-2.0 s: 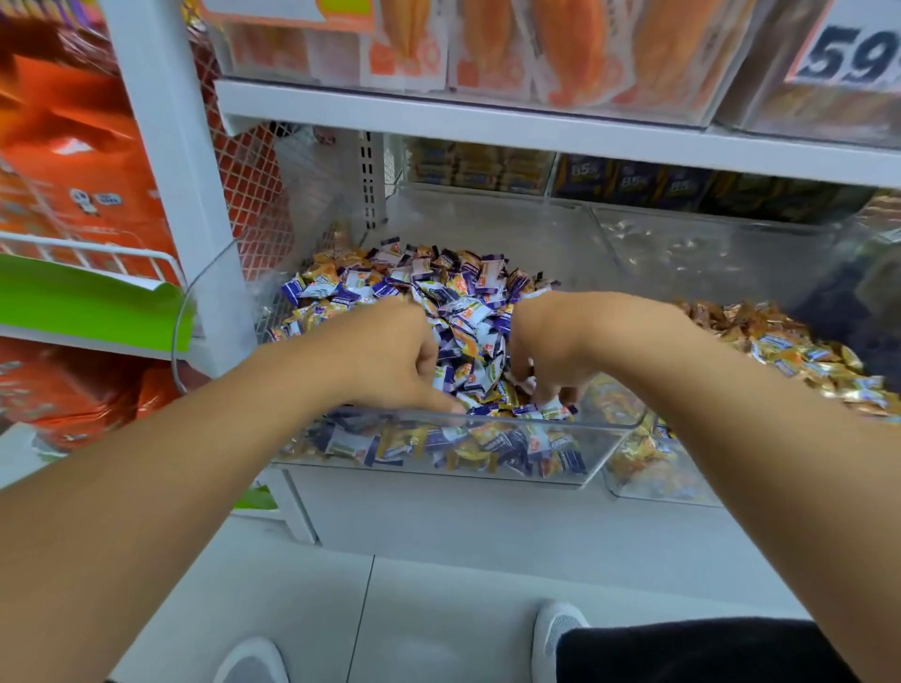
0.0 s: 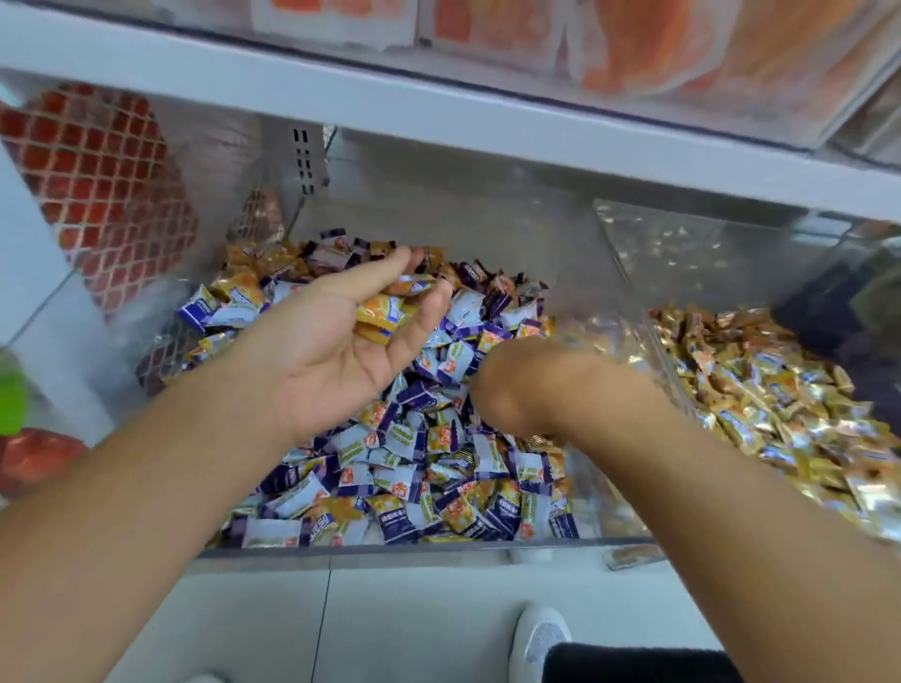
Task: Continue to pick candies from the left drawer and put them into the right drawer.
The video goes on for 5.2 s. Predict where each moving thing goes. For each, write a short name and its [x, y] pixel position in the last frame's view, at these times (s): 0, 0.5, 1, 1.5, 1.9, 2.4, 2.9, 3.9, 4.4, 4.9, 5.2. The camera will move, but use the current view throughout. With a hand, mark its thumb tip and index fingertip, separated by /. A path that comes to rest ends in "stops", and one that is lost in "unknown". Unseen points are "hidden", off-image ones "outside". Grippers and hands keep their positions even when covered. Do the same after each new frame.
handful of gold-wrapped candies: [386, 307] [343, 327] [361, 351] [377, 372] [389, 388] [400, 366] [424, 396] [398, 408] [347, 387] [360, 384] [404, 392]
handful of gold-wrapped candies: hidden hidden hidden hidden hidden hidden hidden hidden [465, 479] [477, 370] [487, 374]
left hand: [411, 259]/[423, 269] [381, 307]/[399, 331] [495, 405]/[480, 379] [434, 400]/[437, 367] [423, 404]/[410, 378] [457, 360]/[450, 375] [450, 407]/[439, 389] [430, 411]/[421, 427] [397, 392]/[380, 409] [417, 396]/[406, 382] [425, 412]/[439, 356]
right hand: [491, 390]/[505, 411] [423, 287]/[411, 256] [553, 400]/[556, 416] [539, 438]/[556, 424] [510, 466]/[524, 452] [503, 385]/[492, 388] [532, 494]/[533, 452] [427, 408]/[468, 429] [426, 370]/[418, 429] [465, 401]/[437, 374] [487, 370]/[469, 390]

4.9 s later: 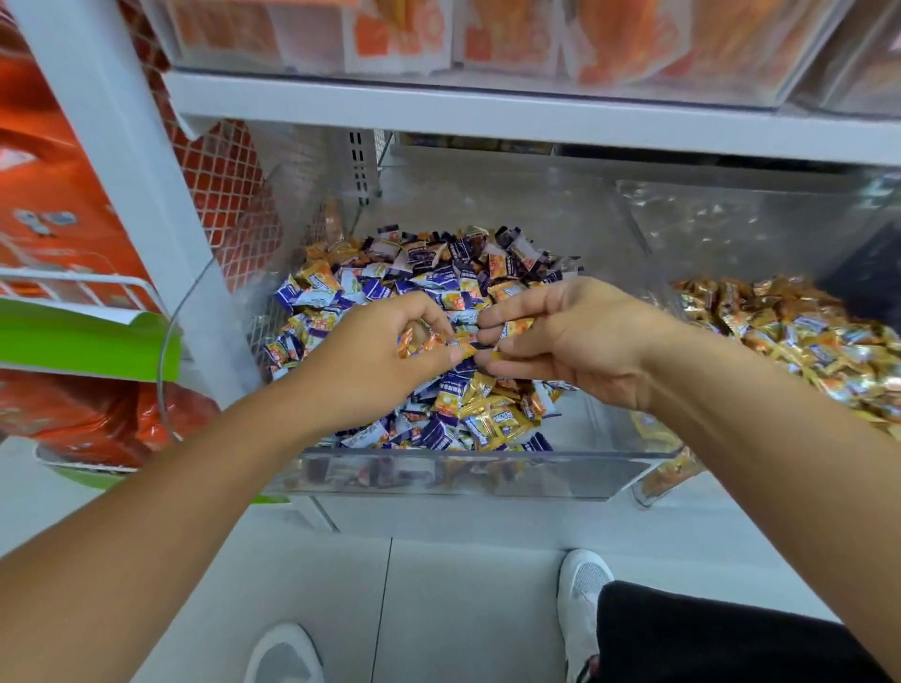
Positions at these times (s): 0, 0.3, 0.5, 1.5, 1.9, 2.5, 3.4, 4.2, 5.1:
handful of gold-wrapped candies: [417, 339] [452, 350] [446, 353] [425, 335] [455, 380] [476, 326] [438, 325] [751, 269] hidden
handful of gold-wrapped candies: [512, 328] [521, 330] [526, 332] [557, 340] [550, 342] [540, 345] [510, 375] [803, 314] hidden
left hand: [463, 348]/[453, 338] [470, 366]/[481, 321] [466, 354]/[462, 331] [451, 352]/[474, 358] [491, 410]/[477, 402] [520, 324]/[508, 352] [463, 318]/[459, 340] [779, 252]/[772, 262] [534, 429]/[544, 410]
right hand: [503, 354]/[479, 334] [521, 329]/[507, 348] [477, 409]/[484, 388] [529, 321]/[532, 313] [499, 408]/[527, 380] [511, 314]/[512, 337] [512, 392]/[542, 392] [819, 275]/[780, 288] [643, 322]/[612, 325]

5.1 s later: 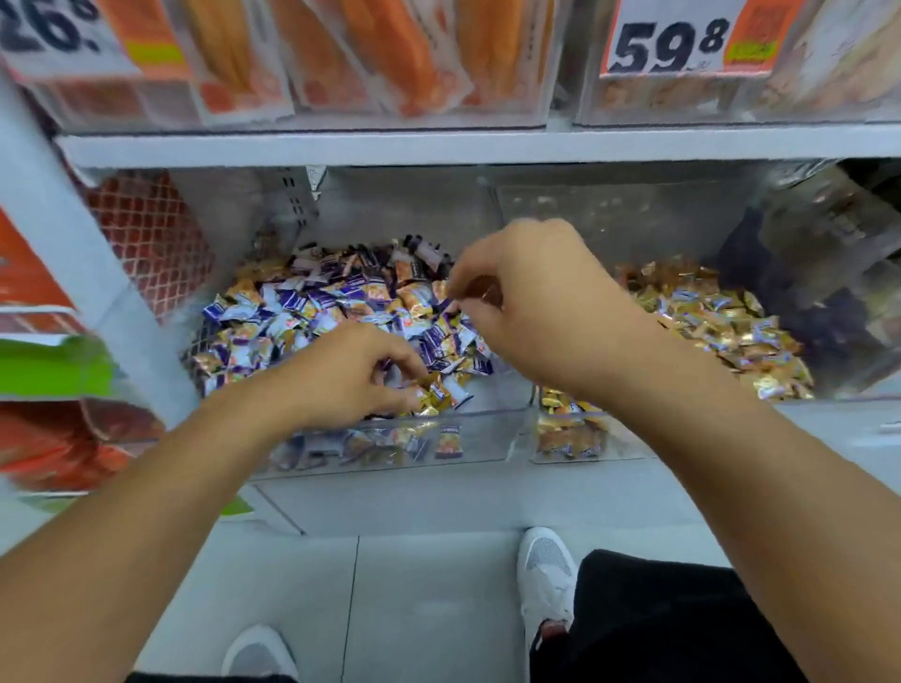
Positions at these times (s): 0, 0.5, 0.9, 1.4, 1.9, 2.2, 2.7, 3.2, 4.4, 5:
handful of gold-wrapped candies: hidden hidden [364, 327] [321, 319] [346, 372] [343, 380] [340, 339] [326, 346] [579, 230] hidden
handful of gold-wrapped candies: hidden hidden [418, 356] hidden hidden hidden [404, 352] hidden [630, 272] hidden
left hand: [421, 404]/[429, 387] [406, 378]/[401, 382] [358, 323]/[378, 324] [329, 285]/[341, 297] [379, 381]/[378, 385] [377, 412]/[373, 395] [332, 318]/[339, 337] [331, 316]/[340, 326] [587, 250]/[592, 235] [594, 283]/[613, 234]
right hand: [469, 302]/[449, 307] [408, 423]/[434, 386] [425, 371]/[434, 364] [404, 293]/[396, 313] [413, 398]/[406, 373] [414, 400]/[405, 379] [394, 338]/[408, 353] [386, 404]/[419, 397] [717, 185]/[609, 255] [728, 177]/[643, 236]

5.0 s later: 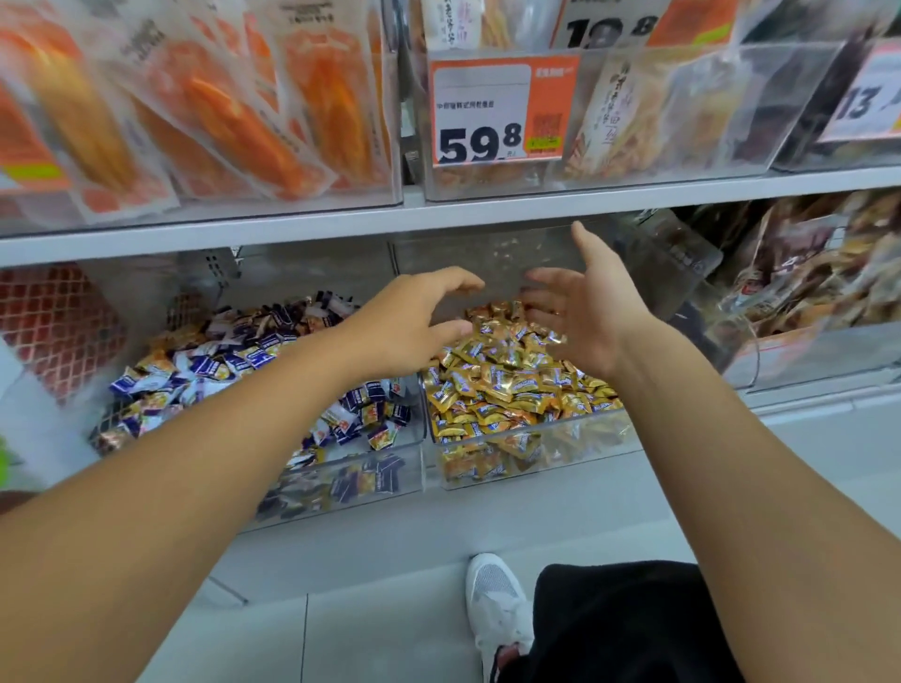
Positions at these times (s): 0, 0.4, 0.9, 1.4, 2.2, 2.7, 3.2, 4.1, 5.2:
left hand: [472, 324]/[485, 281] [225, 408]/[193, 351] [195, 420]/[179, 384] [144, 427]/[134, 433] [104, 405]/[140, 370] [10, 459]/[76, 396] [135, 442]/[120, 410] [166, 513]/[149, 493] [193, 363]/[196, 363]
right hand: [564, 230]/[516, 278] [286, 406]/[266, 377] [170, 400]/[180, 382] [166, 349]/[153, 333] [179, 406]/[162, 393] [185, 483]/[159, 483] [245, 368]/[225, 353] [216, 404]/[218, 394] [210, 369]/[225, 366]

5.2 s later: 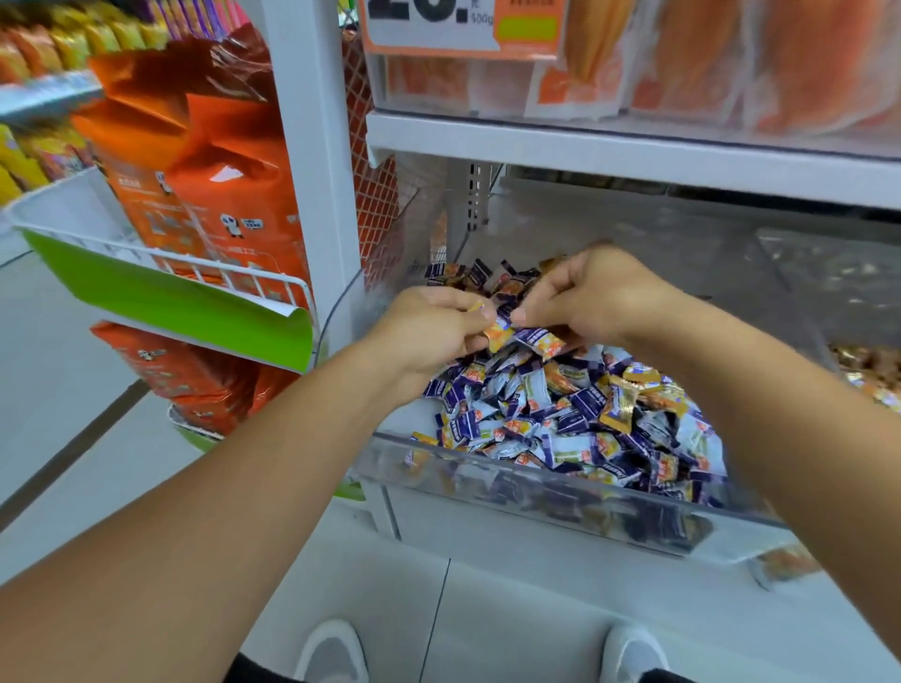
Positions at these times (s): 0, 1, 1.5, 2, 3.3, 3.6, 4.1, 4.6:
handful of gold-wrapped candies: [494, 331] [446, 317] [448, 327] hidden hidden hidden hidden hidden
left hand: [493, 309]/[495, 309] [430, 295]/[458, 308] [452, 317]/[462, 300] [410, 395]/[399, 381] [411, 360]/[397, 352] [409, 359]/[397, 354] [409, 367]/[404, 351] [424, 363]/[422, 352]
right hand: [513, 322]/[526, 323] [457, 269]/[461, 271] [447, 371]/[452, 382] [447, 426]/[438, 416] [449, 406]/[468, 406] [435, 452]/[469, 418] [451, 439]/[442, 413] [469, 307]/[482, 316]

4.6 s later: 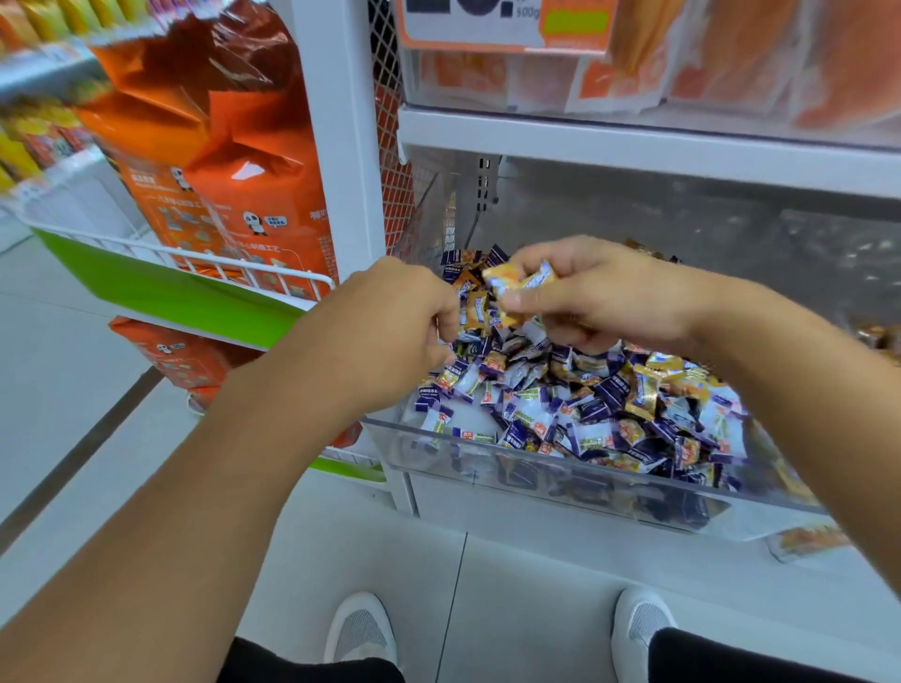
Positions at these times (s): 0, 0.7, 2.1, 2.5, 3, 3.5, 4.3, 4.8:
handful of gold-wrapped candies: hidden hidden hidden hidden [459, 352] [463, 351] [469, 349] [409, 239]
handful of gold-wrapped candies: [515, 280] hidden hidden [525, 326] [598, 302] [574, 271] [509, 287] hidden
left hand: [456, 357]/[455, 346] [483, 374]/[459, 377] [493, 423]/[465, 407] [484, 398]/[446, 398] [476, 331]/[487, 320] [472, 341]/[451, 366] [480, 278]/[496, 303] [421, 232]/[423, 251]
right hand: [502, 301]/[515, 309] [555, 447]/[550, 454] [533, 407]/[540, 376] [529, 347]/[567, 361] [598, 309]/[585, 289] [545, 236]/[563, 253] [510, 267]/[531, 278] [472, 292]/[444, 278]

